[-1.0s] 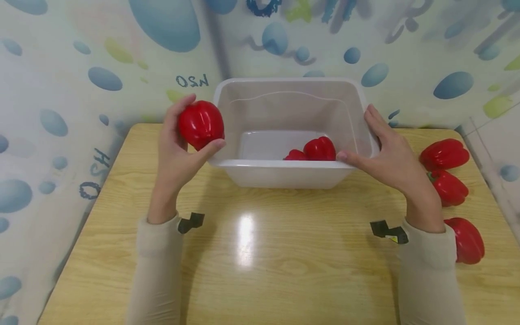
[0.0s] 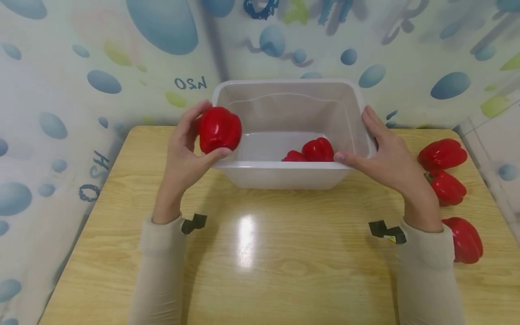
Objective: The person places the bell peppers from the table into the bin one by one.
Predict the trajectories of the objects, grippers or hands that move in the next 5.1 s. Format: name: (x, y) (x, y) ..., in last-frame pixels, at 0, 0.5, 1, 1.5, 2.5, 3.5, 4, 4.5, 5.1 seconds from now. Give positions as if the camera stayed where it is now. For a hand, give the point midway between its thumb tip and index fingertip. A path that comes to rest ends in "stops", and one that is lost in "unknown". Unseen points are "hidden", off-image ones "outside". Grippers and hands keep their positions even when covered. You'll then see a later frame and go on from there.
red bell pepper: (219, 130) (290, 137) stops
left hand: (214, 125) (209, 123) (205, 126) (213, 128) (222, 131) (226, 130) stops
right hand: (346, 130) (346, 130) (345, 129) (345, 129) (345, 130) (354, 125) (385, 140) (407, 175) (428, 214)

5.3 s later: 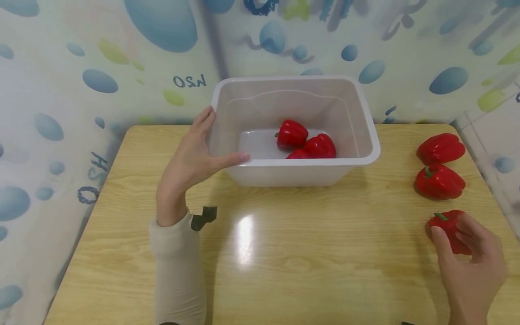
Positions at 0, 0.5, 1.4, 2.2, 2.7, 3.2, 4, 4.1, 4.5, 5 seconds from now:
red bell pepper: (452, 231) (452, 231) (452, 229) (449, 226) (450, 226) (452, 221) (430, 189) (425, 184) (412, 167) (404, 154)
right hand: (442, 220) (474, 240) (453, 220) (445, 210) (448, 210) (456, 209) (431, 176) (424, 171) (409, 156) (398, 143)

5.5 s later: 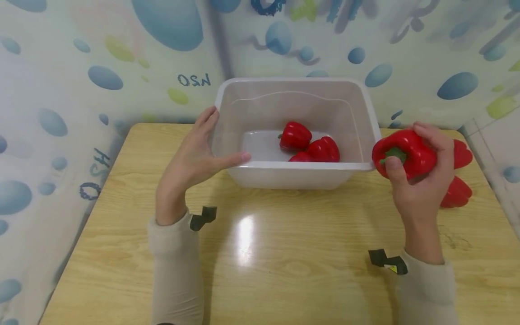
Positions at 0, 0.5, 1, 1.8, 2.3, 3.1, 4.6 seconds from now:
red bell pepper: (404, 155) (394, 150) (385, 146) (372, 141) (316, 158) stops
right hand: (396, 141) (387, 140) (377, 136) (366, 136) (362, 141) (386, 156) (451, 219)

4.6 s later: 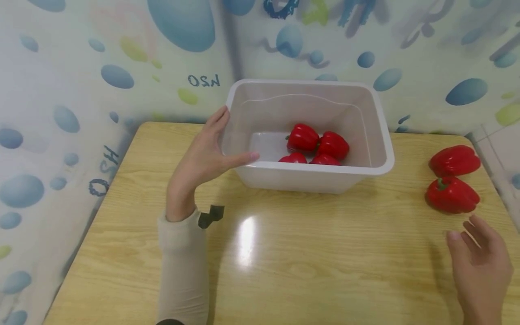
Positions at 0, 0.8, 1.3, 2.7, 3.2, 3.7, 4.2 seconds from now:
red bell pepper: (453, 195) (453, 195) (453, 195) (446, 190) (447, 189) (456, 173) (442, 159)
right hand: (458, 224) (494, 245) (472, 226) (442, 178) (449, 177) (461, 163) (442, 147)

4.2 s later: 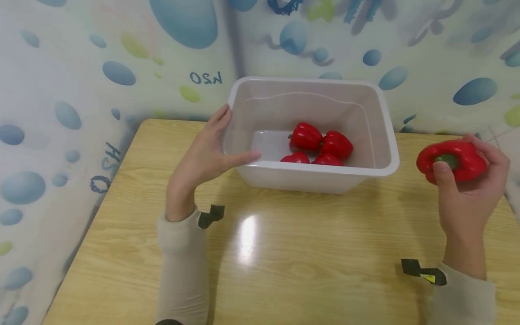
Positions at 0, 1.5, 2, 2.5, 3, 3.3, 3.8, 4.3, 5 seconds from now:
red bell pepper: (451, 162) (405, 155) (400, 153) (394, 153) (385, 149) (350, 152) stops
right hand: (450, 149) (397, 147) (393, 145) (393, 146) (392, 144) (401, 144) (407, 143) (407, 150) (448, 170)

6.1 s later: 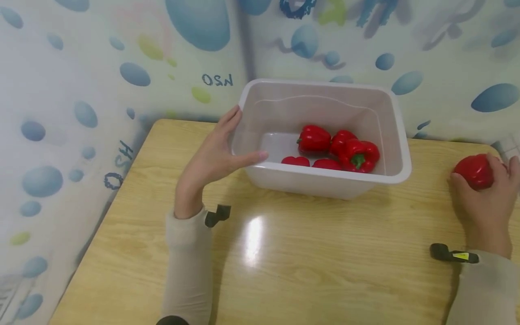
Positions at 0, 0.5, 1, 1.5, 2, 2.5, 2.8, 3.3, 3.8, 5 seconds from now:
red bell pepper: (474, 172) (472, 172) (463, 173) (465, 170) (465, 165) (458, 166) (459, 166) (452, 169) (435, 167) (416, 147)
right hand: (471, 165) (470, 165) (461, 165) (463, 160) (463, 153) (455, 153) (454, 154) (451, 157) (441, 156) (407, 143)

